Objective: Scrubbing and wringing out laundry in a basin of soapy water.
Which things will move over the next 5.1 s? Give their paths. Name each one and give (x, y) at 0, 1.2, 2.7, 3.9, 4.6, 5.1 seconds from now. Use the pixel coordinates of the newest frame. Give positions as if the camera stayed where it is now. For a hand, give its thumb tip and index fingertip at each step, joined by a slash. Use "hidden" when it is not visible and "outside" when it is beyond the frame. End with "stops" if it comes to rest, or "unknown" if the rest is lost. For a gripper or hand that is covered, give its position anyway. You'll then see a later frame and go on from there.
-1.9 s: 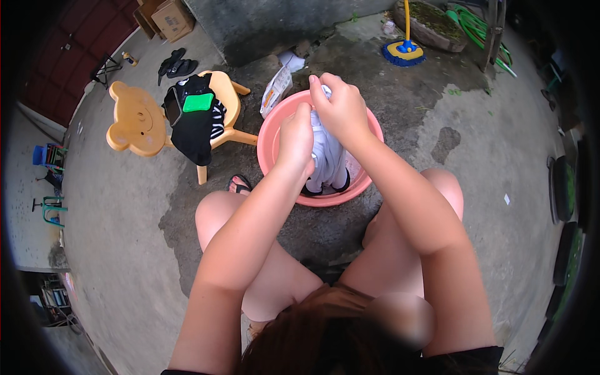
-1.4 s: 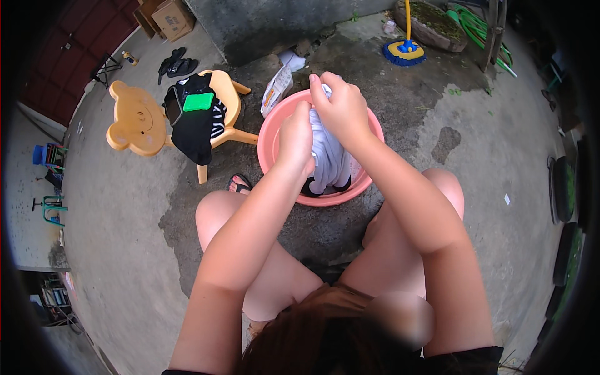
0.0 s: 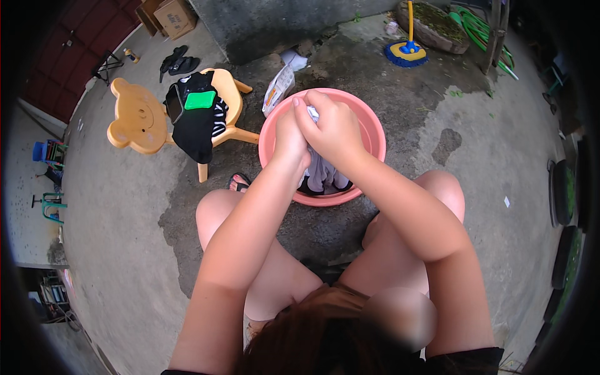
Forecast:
white shirt with black sleeves: (321, 165) (323, 162) (331, 152) (330, 150) (326, 161) (331, 147)
right hand: (301, 99)/(311, 108) (306, 94)/(313, 102) (315, 81)/(324, 94) (317, 80)/(323, 94) (302, 93)/(314, 103) (315, 82)/(323, 94)

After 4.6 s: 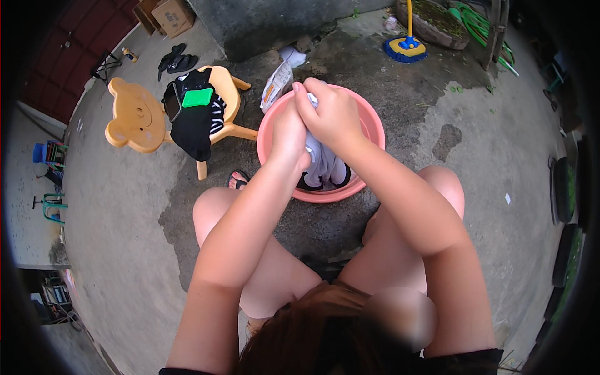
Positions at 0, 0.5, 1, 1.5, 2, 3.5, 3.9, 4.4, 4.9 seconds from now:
white shirt with black sleeves: (321, 157) (326, 143) (326, 146) (319, 159) (313, 168) (321, 150) (323, 147) (314, 167) (316, 160)
right hand: (295, 89)/(308, 99) (308, 78)/(317, 90) (309, 77)/(317, 90) (294, 93)/(306, 96) (289, 100)/(299, 92) (299, 87)/(309, 85) (301, 85)/(311, 84) (290, 100)/(300, 97) (294, 94)/(305, 92)

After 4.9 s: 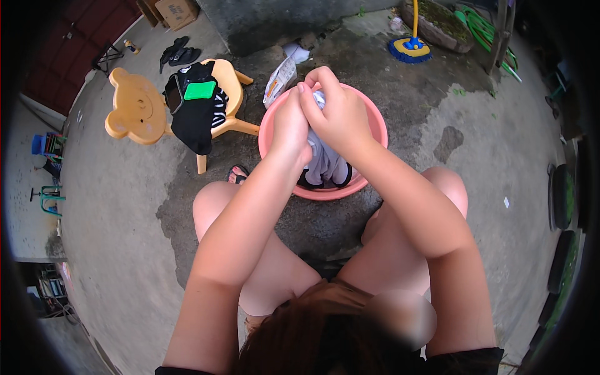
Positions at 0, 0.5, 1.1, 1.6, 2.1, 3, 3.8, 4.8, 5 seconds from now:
white shirt with black sleeves: (322, 157) (329, 140) (323, 154) (318, 163) (327, 144) (329, 138) (320, 105) (324, 114) (330, 151)
left hand: (301, 86)/(321, 87) (304, 83)/(321, 87) (304, 85)/(320, 86) (298, 87)/(316, 86) (303, 84)/(320, 87) (306, 87)/(322, 89) (251, 54)/(269, 65) (259, 88)/(253, 90) (286, 136)/(279, 136)
right hand: (303, 88)/(313, 86) (312, 73)/(322, 74) (306, 85)/(317, 84) (299, 92)/(310, 90) (310, 79)/(319, 80) (318, 72)/(325, 72) (378, 41)/(376, 54) (384, 46)/(386, 64) (358, 112)/(362, 116)

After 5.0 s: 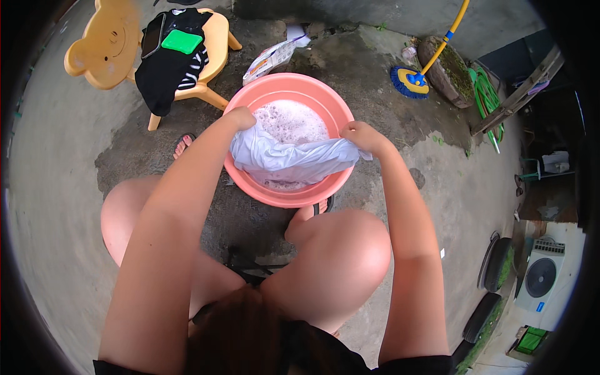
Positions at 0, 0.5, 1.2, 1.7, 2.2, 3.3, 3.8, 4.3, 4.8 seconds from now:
white shirt with black sleeves: (295, 157) (289, 145) (289, 156) (285, 160) (315, 124) (298, 144) (300, 150) (295, 152) (298, 156)
left hand: (255, 125)/(247, 120) (281, 148)/(280, 129) (288, 141)/(286, 128) (282, 140)/(279, 136) (329, 145)/(330, 131) (322, 163)/(322, 145) (288, 129)/(285, 127) (278, 142)/(273, 147) (282, 140)/(291, 153)
right hand: (342, 130)/(343, 135) (298, 153)/(302, 136) (300, 152)/(306, 135) (304, 146)/(303, 145) (332, 105)/(330, 97) (305, 121)/(301, 130) (342, 119)/(334, 123) (306, 159)/(319, 137) (305, 163)/(305, 153)

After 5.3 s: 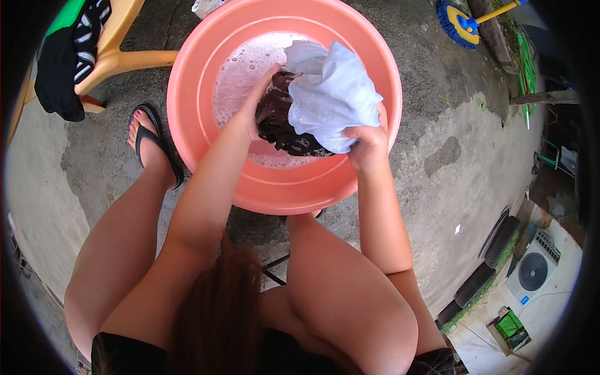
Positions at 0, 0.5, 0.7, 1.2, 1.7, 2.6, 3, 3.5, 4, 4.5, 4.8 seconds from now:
white shirt with black sleeves: (319, 101) (312, 98) (302, 97) (282, 93) (292, 110) (321, 106) (325, 116) (327, 105) (322, 108) (319, 107) (288, 101)
left hand: (275, 70)/(294, 85) (298, 91)/(311, 86) (277, 92)/(299, 81) (275, 81)/(255, 86) (292, 103)/(278, 97) (313, 99)/(312, 90) (332, 100)/(329, 85) (304, 89)/(305, 81) (300, 101)/(307, 76) (312, 75)/(309, 85) (321, 96)/(330, 103)
right hand: (342, 134)/(345, 83) (336, 107)/(336, 92) (332, 113)/(326, 106) (311, 118)/(331, 80) (312, 124)/(313, 106) (354, 101)/(345, 87) (343, 106)/(334, 106) (381, 99)/(368, 107) (368, 113)/(369, 86) (370, 102)/(359, 107) (317, 107)/(333, 120)

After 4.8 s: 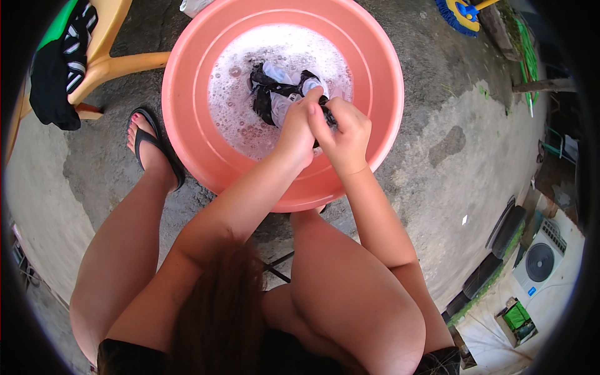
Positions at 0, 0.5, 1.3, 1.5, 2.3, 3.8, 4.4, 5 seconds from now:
white shirt with black sleeves: (286, 96) (298, 99) (289, 96) (275, 93) (271, 93) (301, 98) (303, 123) (301, 107)
left hand: (321, 88)/(331, 96) (319, 96)/(333, 107) (317, 96)/(326, 115) (305, 91)/(308, 111) (302, 87)/(311, 109) (299, 82)/(314, 93) (277, 101)/(287, 107) (284, 94)/(298, 96)
right hand: (317, 100)/(333, 113) (330, 84)/(337, 105) (322, 88)/(327, 107) (301, 101)/(308, 118) (309, 92)/(312, 108) (315, 72)/(320, 93) (292, 126)/(292, 134) (284, 122)/(287, 124)

